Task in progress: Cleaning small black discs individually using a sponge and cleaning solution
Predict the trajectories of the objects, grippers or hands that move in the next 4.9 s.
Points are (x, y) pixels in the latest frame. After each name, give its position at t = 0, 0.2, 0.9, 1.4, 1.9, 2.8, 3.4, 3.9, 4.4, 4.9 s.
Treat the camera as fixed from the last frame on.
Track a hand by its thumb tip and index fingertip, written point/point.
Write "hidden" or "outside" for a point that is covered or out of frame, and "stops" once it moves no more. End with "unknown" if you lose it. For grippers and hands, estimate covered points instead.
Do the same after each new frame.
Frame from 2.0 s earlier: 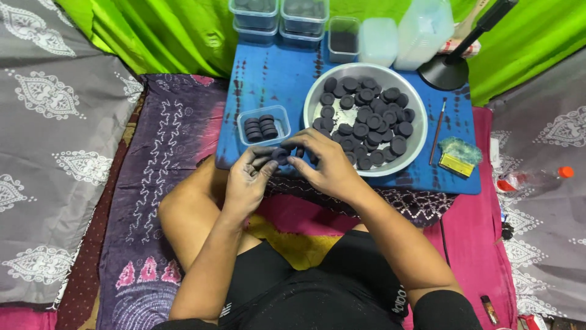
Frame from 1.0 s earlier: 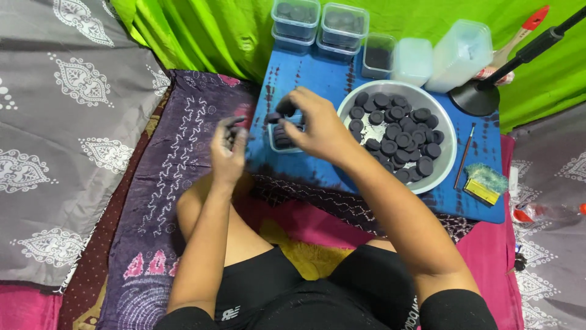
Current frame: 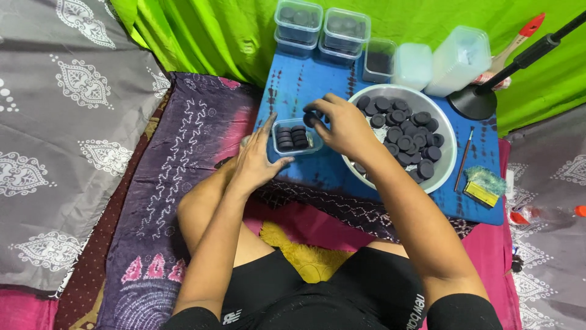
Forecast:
small black disc: (311, 119) (314, 124) (307, 130) (308, 131) (310, 132) hidden hidden (309, 134) stops
left hand: (291, 162)/(274, 113) (293, 163)/(276, 114) (296, 170)/(281, 117) (296, 175)/(286, 120) (297, 177)/(284, 122) (308, 172)/(298, 135) (307, 172)/(297, 136) (311, 154)/(299, 154) (350, 187)/(340, 186) (380, 187)/(360, 187)
right hand: (312, 121)/(308, 111) (316, 127)/(314, 117) (309, 134)/(308, 125) (313, 128)/(312, 122) (323, 132)/(320, 125) (318, 136)/(309, 127) (314, 129)/(305, 125) (365, 139)/(362, 126) (438, 149)/(432, 160) (491, 189)/(495, 186)

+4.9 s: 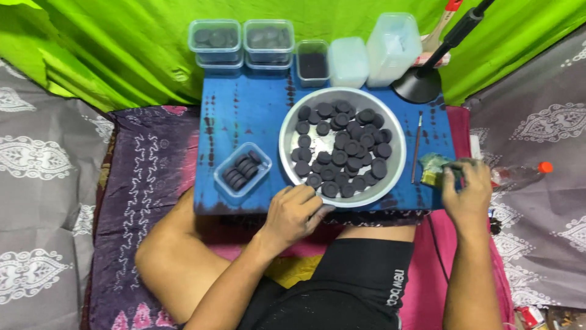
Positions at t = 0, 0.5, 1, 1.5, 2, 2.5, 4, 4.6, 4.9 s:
green and yellow sponge: (435, 171) (442, 172) (441, 168) (438, 166) (460, 168) (435, 169) (477, 167) (367, 192) (363, 195)
small black disc: hidden hidden hidden hidden hidden hidden (351, 144) (348, 171) (345, 177)
left hand: (332, 205)/(314, 209) (357, 163)/(360, 138) (365, 158)/(366, 132) (344, 162)/(348, 145) (344, 170)/(341, 169) (334, 151)/(326, 145) (345, 143)/(353, 131) (353, 178)/(354, 157) (348, 182)/(351, 164)
right hand: (449, 171)/(452, 167) (434, 182)/(443, 168) (435, 177)/(443, 163) (440, 167)/(448, 152) (412, 154)/(410, 139) (431, 174)/(437, 153) (508, 168)/(492, 150) (359, 201)/(368, 181) (360, 203)/(366, 189)

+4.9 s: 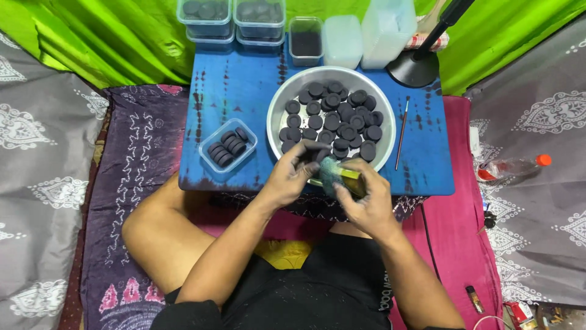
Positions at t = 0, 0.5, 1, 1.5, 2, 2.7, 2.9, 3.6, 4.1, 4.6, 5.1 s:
green and yellow sponge: (338, 176) (341, 168) (348, 174) (307, 209) (296, 215) (314, 188) (312, 190) (302, 205) (310, 193) (312, 209) (334, 203)
small black disc: (320, 157) (324, 150) (319, 170) (286, 200) (273, 211) (261, 185) (262, 182) (281, 190) (279, 193) (281, 197) (297, 203)
left hand: (323, 161)/(328, 144) (326, 157)/(330, 139) (330, 179)/(330, 158) (291, 209)/(290, 191) (280, 221)/(279, 201) (251, 194)/(266, 170) (252, 189)/(262, 164) (283, 203)/(281, 176) (276, 193)/(283, 181) (285, 202)/(284, 188) (303, 208)/(303, 195)
right hand: (334, 183)/(340, 170) (337, 176)/(342, 162) (340, 180)/(345, 164) (298, 214)/(298, 203) (288, 217)/(288, 206) (299, 188)/(306, 175) (299, 193)/(306, 178) (287, 210)/(293, 193) (300, 194)/(307, 179) (302, 211)/(310, 196) (328, 203)/(338, 186)

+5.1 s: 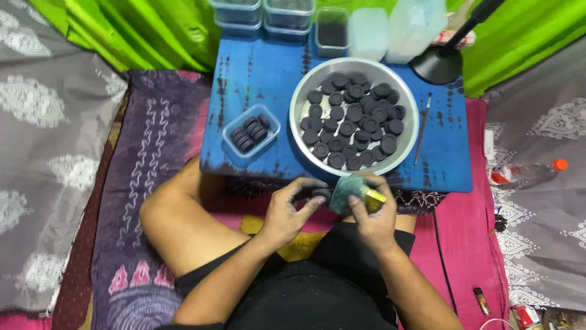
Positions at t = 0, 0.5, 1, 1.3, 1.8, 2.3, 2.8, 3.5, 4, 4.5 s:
green and yellow sponge: (355, 196) (375, 218) (381, 215) (387, 217) (385, 216) (373, 220) (391, 210) (379, 207) (375, 211) (364, 211)
small black disc: (320, 193) (352, 199) (357, 202) (360, 203) (360, 203) (353, 195) (356, 208) (351, 195) (345, 199) (336, 191)
left hand: (326, 199)/(327, 186) (356, 204)/(357, 189) (360, 209)/(361, 194) (365, 208)/(362, 196) (362, 211)/(361, 196) (360, 203)/(362, 189) (364, 218)/(365, 201) (355, 200)/(354, 182) (350, 207)/(352, 191) (342, 198)/(338, 178)
right hand: (351, 196)/(360, 180) (372, 224)/(381, 204) (379, 223)/(392, 209) (387, 223)/(398, 208) (384, 221)/(393, 211) (370, 224)/(379, 216) (391, 213)/(399, 204) (375, 211)/(384, 202) (373, 215)/(381, 203) (360, 215)/(368, 204)

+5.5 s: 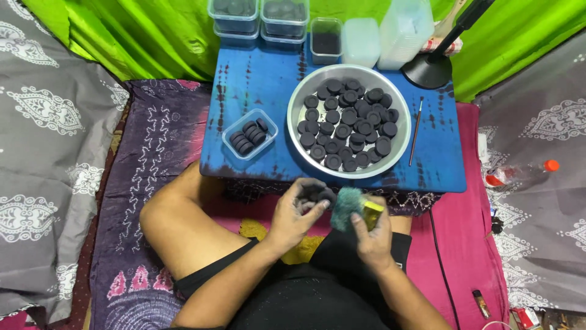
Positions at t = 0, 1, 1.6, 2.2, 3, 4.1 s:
green and yellow sponge: (355, 210) (339, 215) (344, 213) (346, 212) (360, 206) (360, 207)
small black disc: (325, 196) (309, 197) (315, 196) (321, 188) (329, 196) (328, 191)
left hand: (328, 204)/(325, 184) (317, 202)/(314, 188) (319, 202)/(318, 187) (325, 194)/(324, 181) (336, 204)/(333, 191) (337, 198)/(335, 183)
right hand: (352, 214)/(359, 203) (337, 220)/(345, 208) (345, 217)/(350, 208) (346, 216)/(353, 205) (361, 209)/(367, 197) (357, 209)/(365, 201)

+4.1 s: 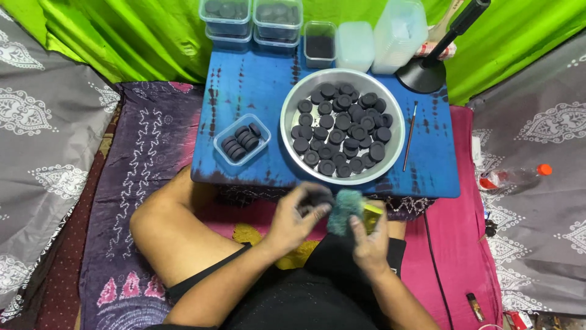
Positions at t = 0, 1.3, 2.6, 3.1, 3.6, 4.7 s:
green and yellow sponge: (354, 214) (357, 214) (362, 207) (352, 186) (368, 167) (359, 180)
small black disc: (321, 199) (329, 196) (333, 194) (332, 168) (336, 178) (337, 168)
left hand: (330, 206)/(329, 191) (338, 204)/(333, 187) (338, 202)/(336, 184) (339, 175)/(339, 154) (343, 185)/(341, 168) (343, 169)/(343, 159)
right hand: (352, 216)/(359, 208) (353, 217)/(363, 209) (361, 212)/(368, 202) (349, 190)/(359, 180) (366, 168)/(375, 161) (356, 183)/(367, 174)

